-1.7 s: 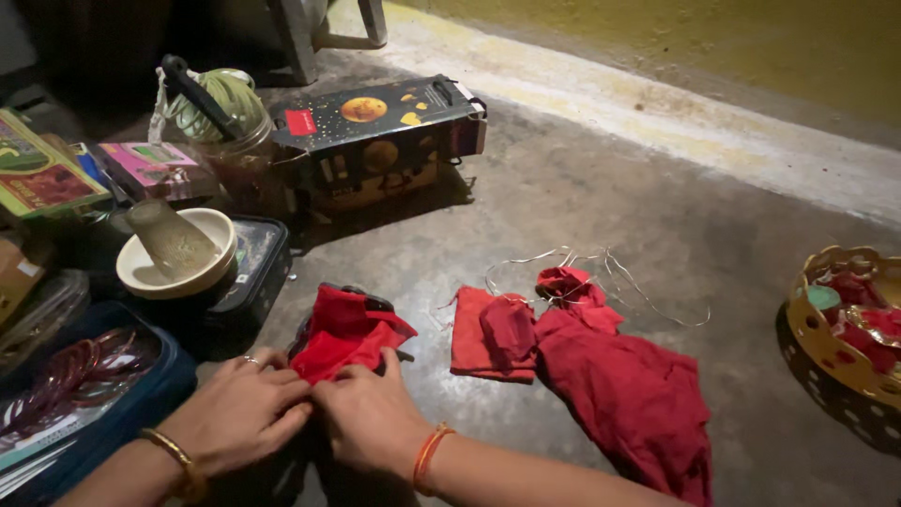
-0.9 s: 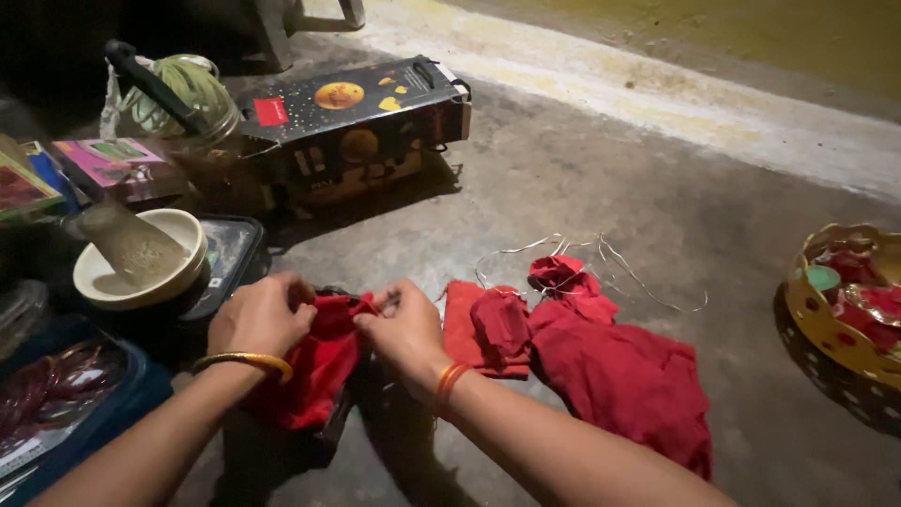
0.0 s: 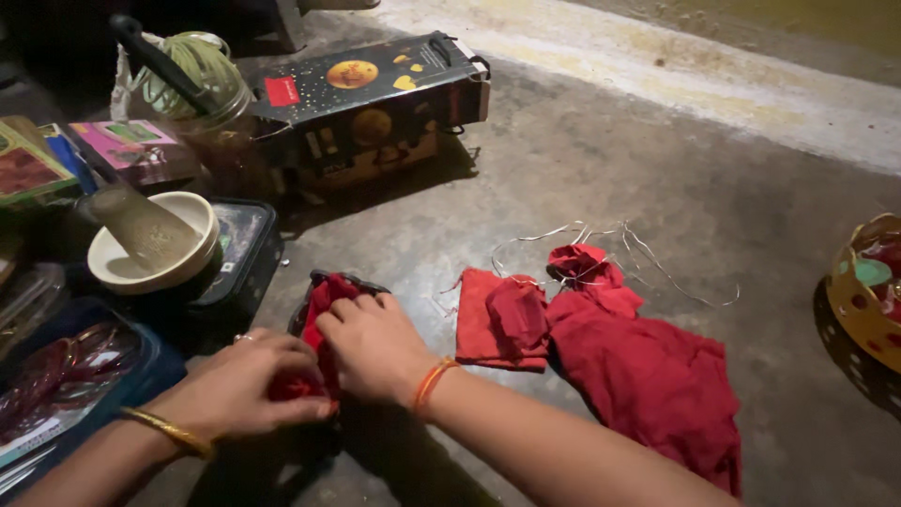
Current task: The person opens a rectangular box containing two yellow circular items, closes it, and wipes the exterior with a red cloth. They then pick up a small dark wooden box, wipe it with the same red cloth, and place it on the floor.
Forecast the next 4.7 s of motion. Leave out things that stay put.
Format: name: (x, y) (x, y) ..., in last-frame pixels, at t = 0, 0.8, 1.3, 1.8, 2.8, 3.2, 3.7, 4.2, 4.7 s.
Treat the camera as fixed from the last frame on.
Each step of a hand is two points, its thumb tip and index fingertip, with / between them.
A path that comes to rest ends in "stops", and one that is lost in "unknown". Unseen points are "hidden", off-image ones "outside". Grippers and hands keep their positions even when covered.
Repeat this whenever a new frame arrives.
bright red cloth: (318, 352) (337, 334) (323, 326) (333, 308) (355, 354) (363, 357) (333, 309) (325, 296) (281, 225)
left hand: (316, 416)/(309, 388) (318, 402)/(319, 389) (271, 308)/(269, 289) (238, 265)/(240, 238) (321, 317)/(321, 323) (328, 311)/(334, 323) (210, 262)/(218, 273) (184, 262)/(179, 244) (146, 216)/(151, 163)
right hand: (335, 364)/(329, 331) (342, 319)/(343, 272) (298, 369)/(337, 289) (384, 285)/(369, 289) (355, 312)/(357, 293) (357, 313)/(352, 289) (430, 274)/(429, 252) (441, 258)/(447, 239) (437, 182)/(447, 114)

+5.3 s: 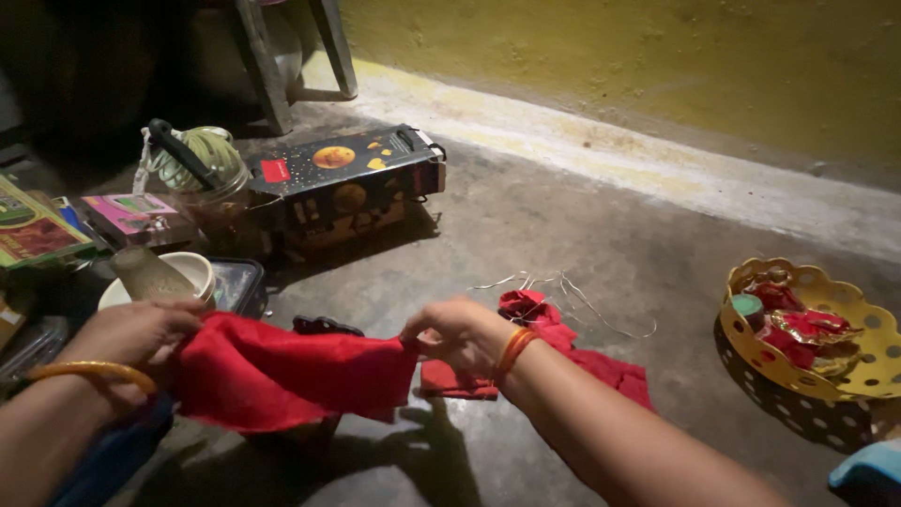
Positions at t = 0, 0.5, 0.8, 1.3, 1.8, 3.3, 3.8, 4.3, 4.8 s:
bright red cloth: (293, 372) (278, 252) (281, 350) (277, 240) (298, 390) (261, 323) (292, 300) (292, 317) (293, 323)
left hand: (195, 322)/(203, 302) (142, 247)/(157, 213) (183, 295)/(196, 274) (154, 259)/(151, 201) (197, 361)/(213, 331) (166, 264)/(183, 213) (172, 278)/(190, 248) (171, 285)/(188, 281) (165, 292)/(168, 296)
right hand: (405, 330)/(403, 327) (414, 239)/(417, 174) (400, 301)/(410, 273) (415, 235)/(407, 165) (413, 348)/(414, 330) (397, 273)/(367, 222) (411, 265)/(390, 250) (413, 283)/(400, 273) (430, 291)/(424, 288)

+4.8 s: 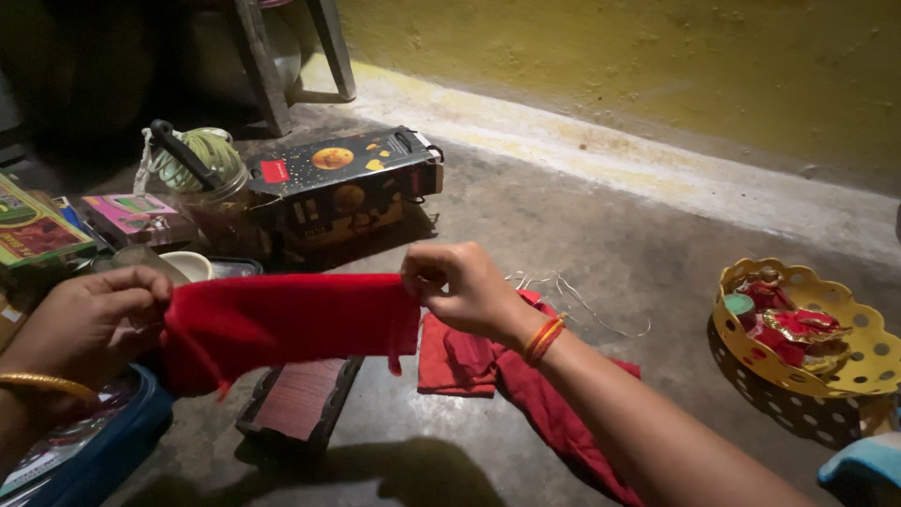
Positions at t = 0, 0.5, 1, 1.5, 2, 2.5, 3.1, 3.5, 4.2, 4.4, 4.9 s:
bright red cloth: (287, 321) (274, 323) (236, 326) (281, 385) (300, 383) (289, 384) (286, 379) (285, 383) (300, 366) (301, 372) (306, 398)
left hand: (160, 291)/(164, 295) (175, 304)/(182, 288) (112, 308)/(128, 263) (253, 469)/(290, 432) (280, 415)/(318, 368) (288, 427)/(291, 370) (283, 433)/(286, 382) (260, 402)/(266, 370) (275, 413)/(289, 403) (274, 429)/(281, 413) (283, 402)/(306, 373)
right hand: (423, 290)/(417, 286) (391, 305)/(402, 294) (363, 301)/(358, 295) (354, 361)/(336, 347) (335, 390)/(310, 381) (310, 409)/(307, 363) (305, 402)/(316, 401) (312, 398)/(310, 376) (287, 462)/(301, 438) (296, 467)/(300, 440) (323, 402)/(321, 381)

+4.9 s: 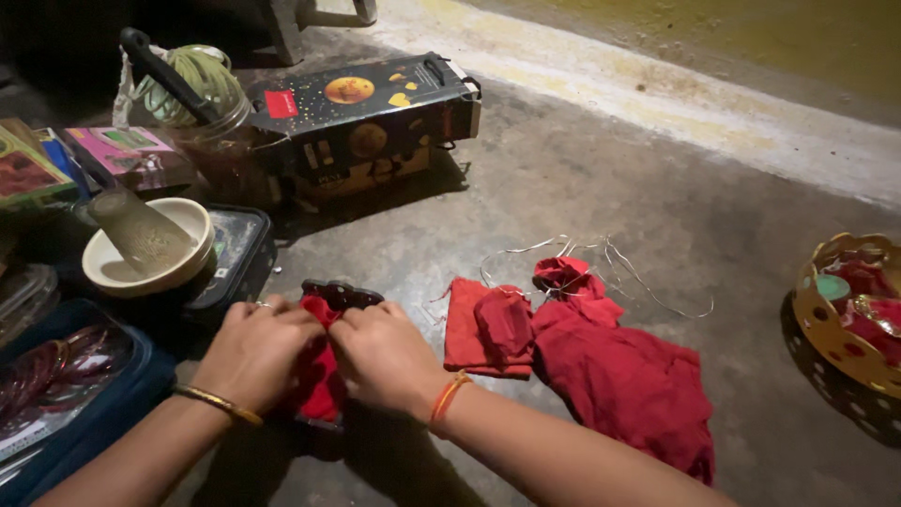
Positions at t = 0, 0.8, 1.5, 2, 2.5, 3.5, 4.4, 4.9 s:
bright red cloth: (318, 369) (325, 380) (339, 368) (342, 361) (293, 390) stops
small dark red cloth pad: (504, 323) (504, 323) (504, 323) (504, 323) (499, 310) (339, 323) (280, 367) hidden
left hand: (294, 368)/(319, 337) (311, 359)/(320, 333) (325, 385)/(343, 349) (339, 362)/(350, 325) (438, 334)/(436, 310) (309, 326)/(307, 305) (285, 366)/(275, 349) (280, 396)/(287, 370)
right hand: (338, 373)/(335, 349) (366, 338)/(359, 318) (377, 351)/(367, 327) (405, 329)/(399, 300) (484, 314)/(511, 284) (368, 315)/(371, 311) (303, 376)/(300, 342) (307, 393)/(303, 384)

